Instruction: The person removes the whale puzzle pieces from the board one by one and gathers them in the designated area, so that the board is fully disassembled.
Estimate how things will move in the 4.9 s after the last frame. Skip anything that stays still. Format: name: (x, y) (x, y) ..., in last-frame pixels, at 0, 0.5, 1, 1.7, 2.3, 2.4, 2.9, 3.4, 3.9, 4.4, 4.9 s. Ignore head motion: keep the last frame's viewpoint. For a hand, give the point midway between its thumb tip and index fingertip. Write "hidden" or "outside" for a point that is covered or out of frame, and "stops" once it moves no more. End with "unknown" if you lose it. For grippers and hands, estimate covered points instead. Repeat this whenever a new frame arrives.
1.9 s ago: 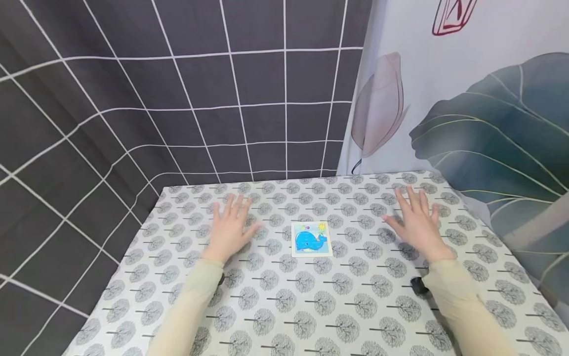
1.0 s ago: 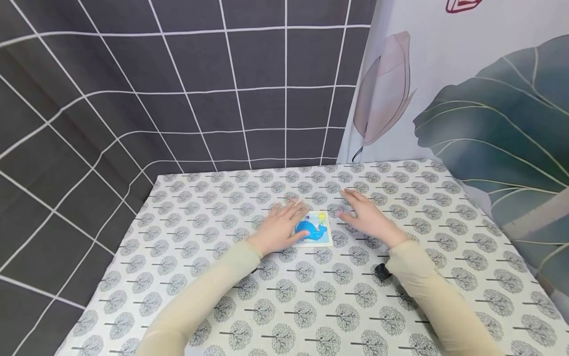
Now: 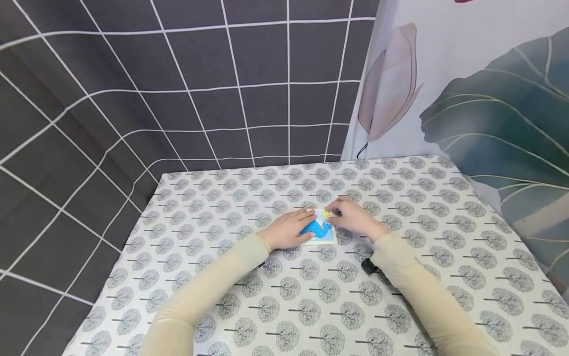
yellow sun puzzle piece: (326, 214) (327, 214) (327, 214) (327, 213) (331, 207) (335, 204) (374, 196) (401, 189) stops
right hand: (330, 215) (331, 216) (331, 216) (331, 217) (336, 207) (342, 204) (381, 193) (409, 188) stops

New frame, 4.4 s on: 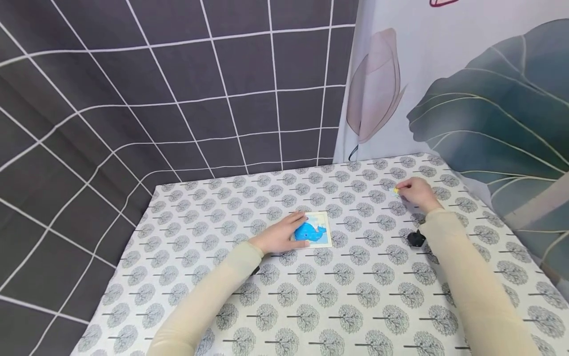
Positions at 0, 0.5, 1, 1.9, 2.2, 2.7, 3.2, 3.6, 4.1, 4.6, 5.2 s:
right hand: (404, 190) (403, 187) (363, 189) (323, 224) (322, 225) (319, 225) (320, 225) (320, 225) (320, 223) (318, 221) (315, 218)

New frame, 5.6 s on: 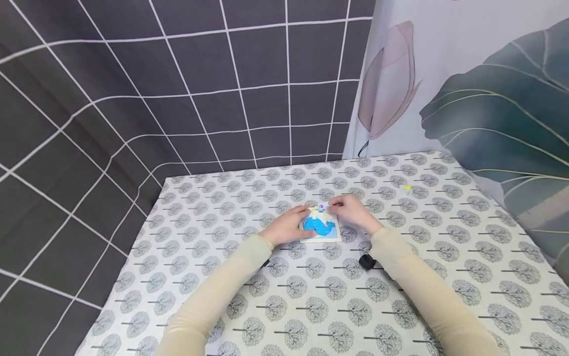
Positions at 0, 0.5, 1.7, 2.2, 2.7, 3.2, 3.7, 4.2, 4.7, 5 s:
puzzle piece with purple water spout: (323, 208) (345, 200) (388, 190) stops
right hand: (332, 207) (355, 200) (400, 189) (402, 189) (399, 188) (402, 185) (374, 182) (336, 199) (321, 213) (317, 215)

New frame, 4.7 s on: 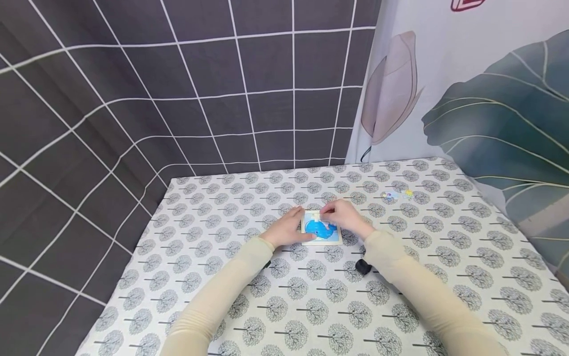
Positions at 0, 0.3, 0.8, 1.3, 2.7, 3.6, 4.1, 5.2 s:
light blue corner puzzle piece: (309, 218) (309, 218) (309, 218) (309, 217) (309, 216) (310, 216) (319, 205) (366, 186)
right hand: (324, 216) (319, 218) (316, 219) (317, 220) (318, 219) (318, 216) (326, 202) (377, 183)

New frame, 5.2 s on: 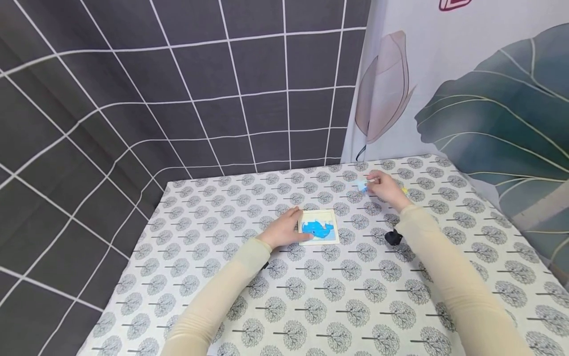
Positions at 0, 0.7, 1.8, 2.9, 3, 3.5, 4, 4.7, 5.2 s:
light blue corner puzzle piece: (362, 185) (368, 193) (368, 195) hidden hidden hidden (369, 194) stops
right hand: (372, 181) (378, 189) (379, 192) (368, 191) (364, 192) (344, 207) (335, 220) (331, 227) (331, 228)

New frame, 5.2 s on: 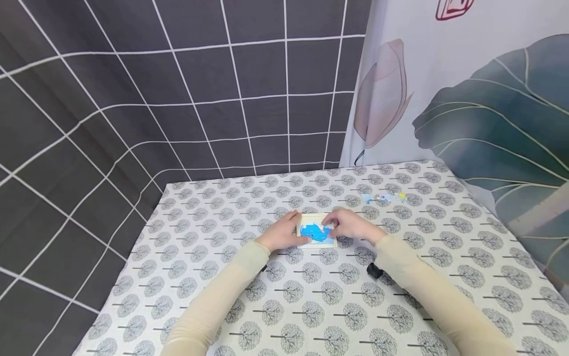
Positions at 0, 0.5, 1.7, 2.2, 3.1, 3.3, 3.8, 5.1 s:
blue whale tail puzzle piece: (327, 230) (327, 229) (328, 227) (326, 227) (328, 227) (328, 227) (327, 226) (380, 198)
right hand: (330, 232) (329, 231) (328, 231) (328, 231) (329, 230) (329, 229) (330, 226) (387, 194)

